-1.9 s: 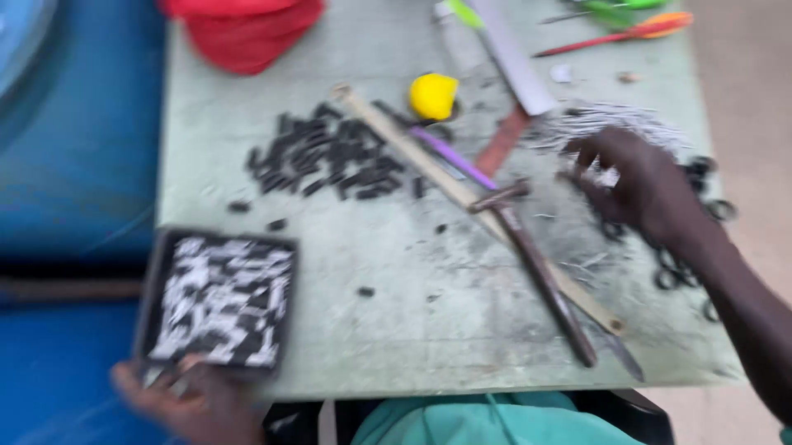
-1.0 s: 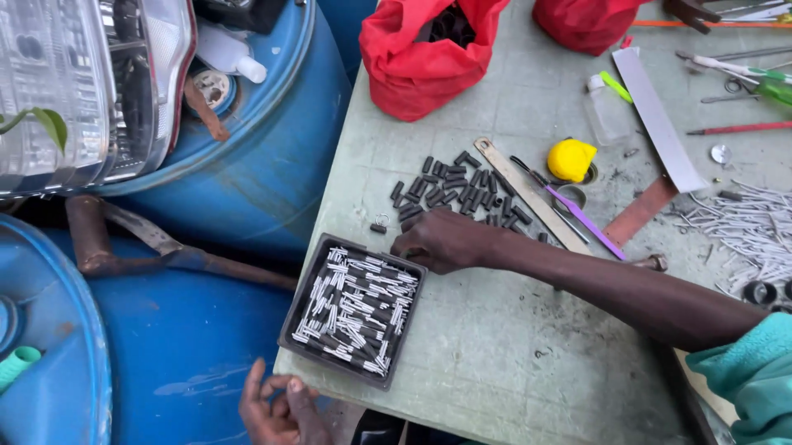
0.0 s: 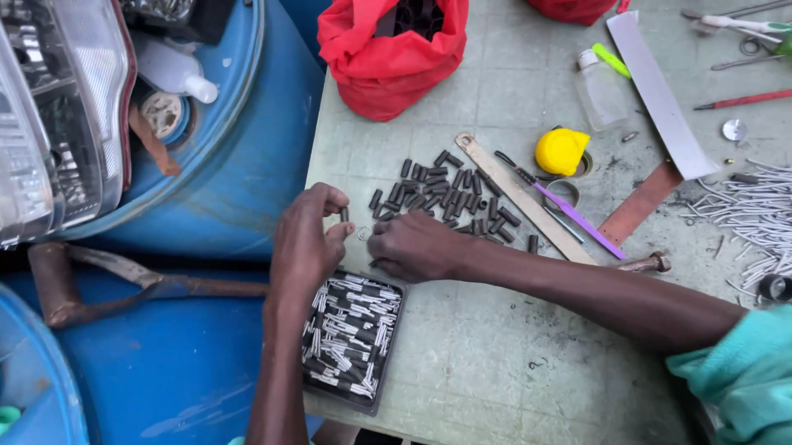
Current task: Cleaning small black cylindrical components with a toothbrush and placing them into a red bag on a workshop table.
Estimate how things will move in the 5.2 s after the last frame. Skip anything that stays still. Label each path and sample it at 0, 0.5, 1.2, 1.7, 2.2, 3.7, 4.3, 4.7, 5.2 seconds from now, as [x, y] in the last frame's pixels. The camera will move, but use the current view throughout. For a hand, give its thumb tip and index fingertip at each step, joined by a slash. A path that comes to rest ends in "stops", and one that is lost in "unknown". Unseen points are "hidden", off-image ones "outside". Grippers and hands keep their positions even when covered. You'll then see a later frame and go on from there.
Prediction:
purple toothbrush: [578, 220] [578, 220] [578, 220] [578, 220] [578, 220] outside [776, 395] [676, 426] [731, 412]
black plastic ring: hidden hidden hidden hidden hidden [677, 342] [600, 323] [586, 319] [592, 327]
left hand: [355, 228]/[346, 207] [433, 256]/[432, 212] [519, 258]/[525, 247] [479, 284]/[479, 275] [520, 343]/[521, 326] [685, 354]/[687, 319] [597, 335]/[595, 302] [587, 337]/[582, 294] [596, 343]/[593, 305]
right hand: [382, 262]/[376, 259] [535, 250]/[529, 239] outside outside [753, 339]/[751, 324] [768, 390]/[754, 378] [694, 368]/[689, 351] [643, 395]/[634, 381] [674, 385]/[661, 364]

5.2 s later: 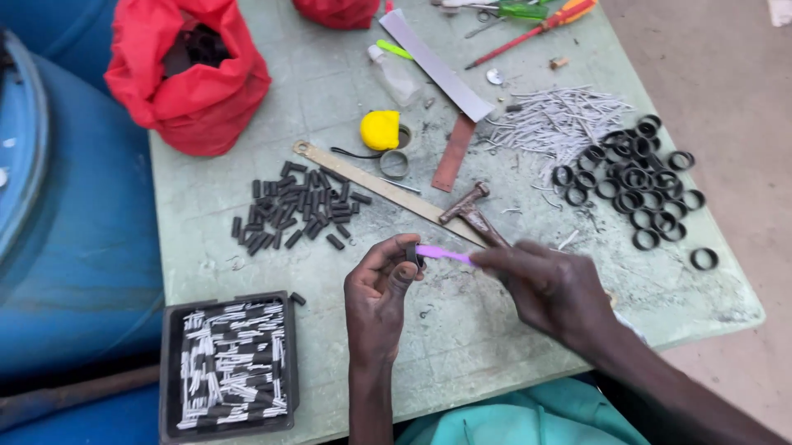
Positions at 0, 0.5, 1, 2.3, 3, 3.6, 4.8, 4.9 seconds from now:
purple toothbrush: [460, 257] [476, 277] [463, 289] outside [429, 124] [488, 190] [400, 268] [400, 262]
small red cloth bag of rings: [337, 12] [337, 12] [337, 12] outside [406, 241] [422, 264] [415, 296] [409, 293]
black plastic ring: [415, 255] [408, 262] [410, 276] hidden hidden hidden hidden hidden
left hand: [414, 264]/[416, 238] [415, 275]/[412, 242] [409, 293]/[418, 262] [248, 103]/[280, 143] [332, 233]/[339, 214] [364, 277]/[366, 257] [367, 305]/[369, 307] [363, 302]/[365, 315]
right hand: [489, 273]/[472, 261] [497, 294]/[486, 276] [489, 297]/[472, 279] outside [411, 162]/[421, 176] [468, 201]/[467, 214] [440, 324]/[396, 247] [442, 327]/[400, 242]

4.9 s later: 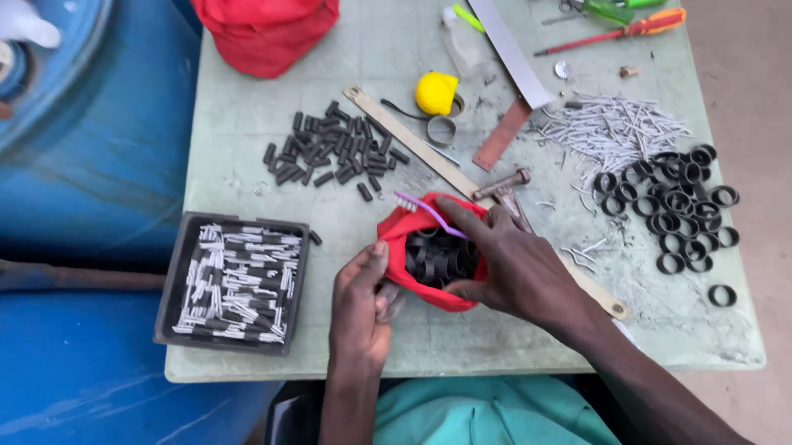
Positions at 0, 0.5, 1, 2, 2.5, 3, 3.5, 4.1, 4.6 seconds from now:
purple toothbrush: [437, 218] [512, 182] [438, 207] [461, 135] [413, 129] [623, 222] [554, 267] [550, 236] [517, 261]
small red cloth bag of rings: [433, 253] [439, 247] [439, 242] [405, 201] [387, 182] [394, 178] stops
black plastic ring: hidden hidden hidden hidden hidden [481, 235] [518, 253] [501, 237] [487, 245]
left hand: [389, 249]/[388, 262] [396, 235]/[392, 237] [405, 222]/[400, 230] [343, 178]/[340, 182] [408, 230]/[402, 210] [492, 244]/[486, 224] [513, 254]/[530, 231] [508, 250]/[528, 219] [497, 255]/[508, 218]
right hand: [459, 293]/[439, 200] [477, 225]/[483, 206] [445, 263]/[446, 198] [452, 171]/[462, 162] [411, 181]/[415, 131] [629, 264]/[623, 225] [572, 304]/[568, 268] [577, 273]/[560, 250] [557, 288]/[538, 261]

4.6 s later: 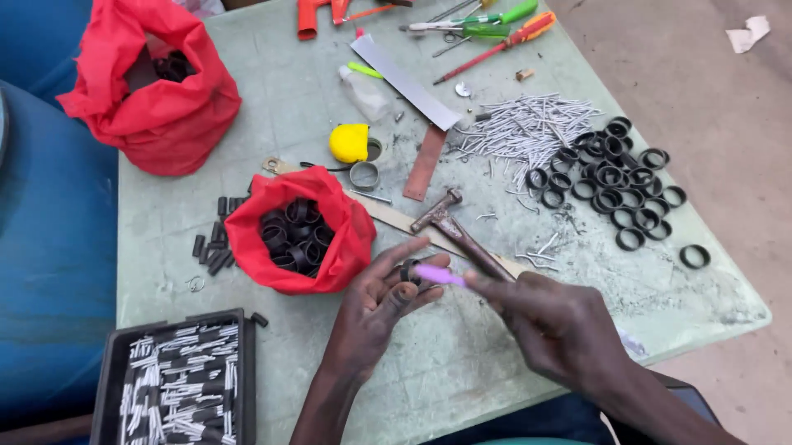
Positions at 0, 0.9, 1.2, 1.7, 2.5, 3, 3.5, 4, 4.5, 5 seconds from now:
purple toothbrush: [455, 281] [471, 271] [488, 245] [473, 290] [571, 220] [719, 168] [552, 199] [460, 258] [499, 253] [470, 269]
black plastic ring: [412, 273] [427, 278] [408, 272] [432, 281] hidden hidden hidden hidden hidden hidden
black plastic ring: hidden hidden hidden hidden hidden hidden [479, 199] [420, 264] [413, 255] [425, 266]
left hand: [418, 282]/[430, 239] [428, 293]/[427, 263] [408, 285]/[418, 253] [438, 293]/[440, 264] [282, 252]/[285, 187] [513, 181]/[541, 166] [473, 199]/[467, 184] [410, 260]/[419, 242] [416, 270]/[413, 238] [421, 276]/[423, 243]
right hand: [506, 296]/[474, 275] [501, 294]/[484, 272] [521, 274]/[500, 269] [513, 319]/[479, 293] [610, 247]/[572, 246] [711, 214]/[674, 198] [578, 235]/[560, 214] [499, 270]/[475, 261] [526, 282]/[513, 260] [517, 279]/[493, 270]

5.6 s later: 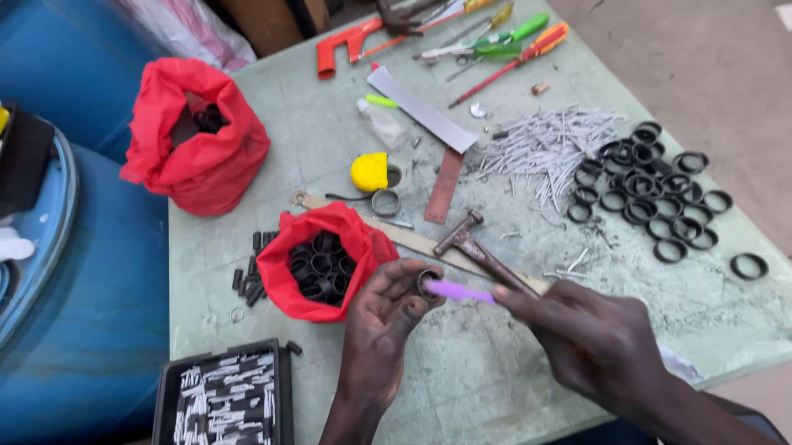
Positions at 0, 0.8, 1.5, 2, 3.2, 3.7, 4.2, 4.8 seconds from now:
purple toothbrush: [475, 294] [496, 262] [468, 313] [500, 253] [480, 327] [461, 293] [471, 296] [474, 315]
black plastic ring: [429, 283] [409, 284] [428, 286] [429, 290] [409, 286] [439, 299] [425, 292] [432, 297]
left hand: [423, 303]/[422, 268] [406, 296]/[405, 269] [421, 308]/[425, 271] [428, 304]/[429, 270] [409, 300]/[411, 269] [425, 305]/[432, 272] [428, 303]/[432, 274] [429, 310]/[414, 279]
right hand: [530, 304]/[503, 287] [532, 283]/[514, 273] [523, 312]/[494, 301] [547, 282]/[517, 267] [519, 340]/[496, 329] [507, 306]/[492, 293] [508, 320]/[486, 305] [526, 300]/[502, 292]

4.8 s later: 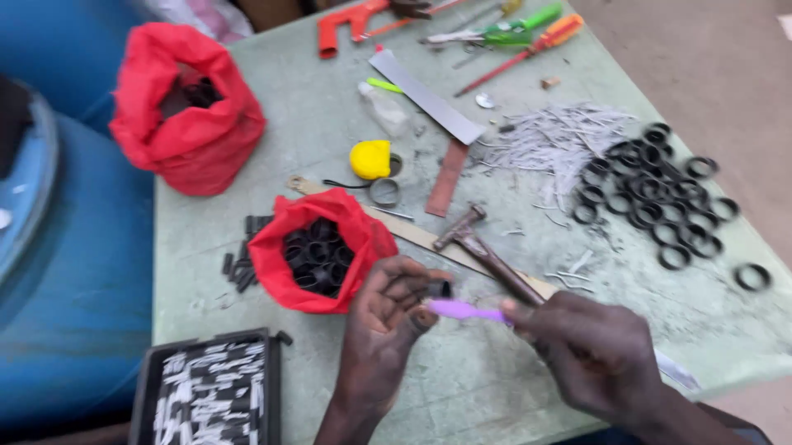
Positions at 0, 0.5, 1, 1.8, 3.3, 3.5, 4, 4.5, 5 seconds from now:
purple toothbrush: [480, 313] [683, 160] [698, 164] [493, 304] [495, 263] [473, 273] [462, 280] [469, 305] [448, 297]
black plastic ring: hidden hidden hidden [451, 282] [447, 284] [435, 282] [403, 279] [391, 283] [385, 300]
left hand: [438, 305]/[422, 271] [430, 251]/[432, 225] [569, 219]/[577, 216] [457, 298]/[447, 263] [437, 291]/[447, 261] [421, 283]/[436, 257] [406, 291]/[409, 260] [396, 298]/[400, 261] [409, 317]/[405, 279]
right hand: [535, 300]/[512, 291] [677, 213]/[670, 189] [699, 217]/[686, 193] [529, 318]/[508, 314] [525, 279]/[517, 263] [512, 280]/[510, 261] [507, 289]/[484, 283] [501, 318]/[493, 296] [499, 295]/[474, 283]

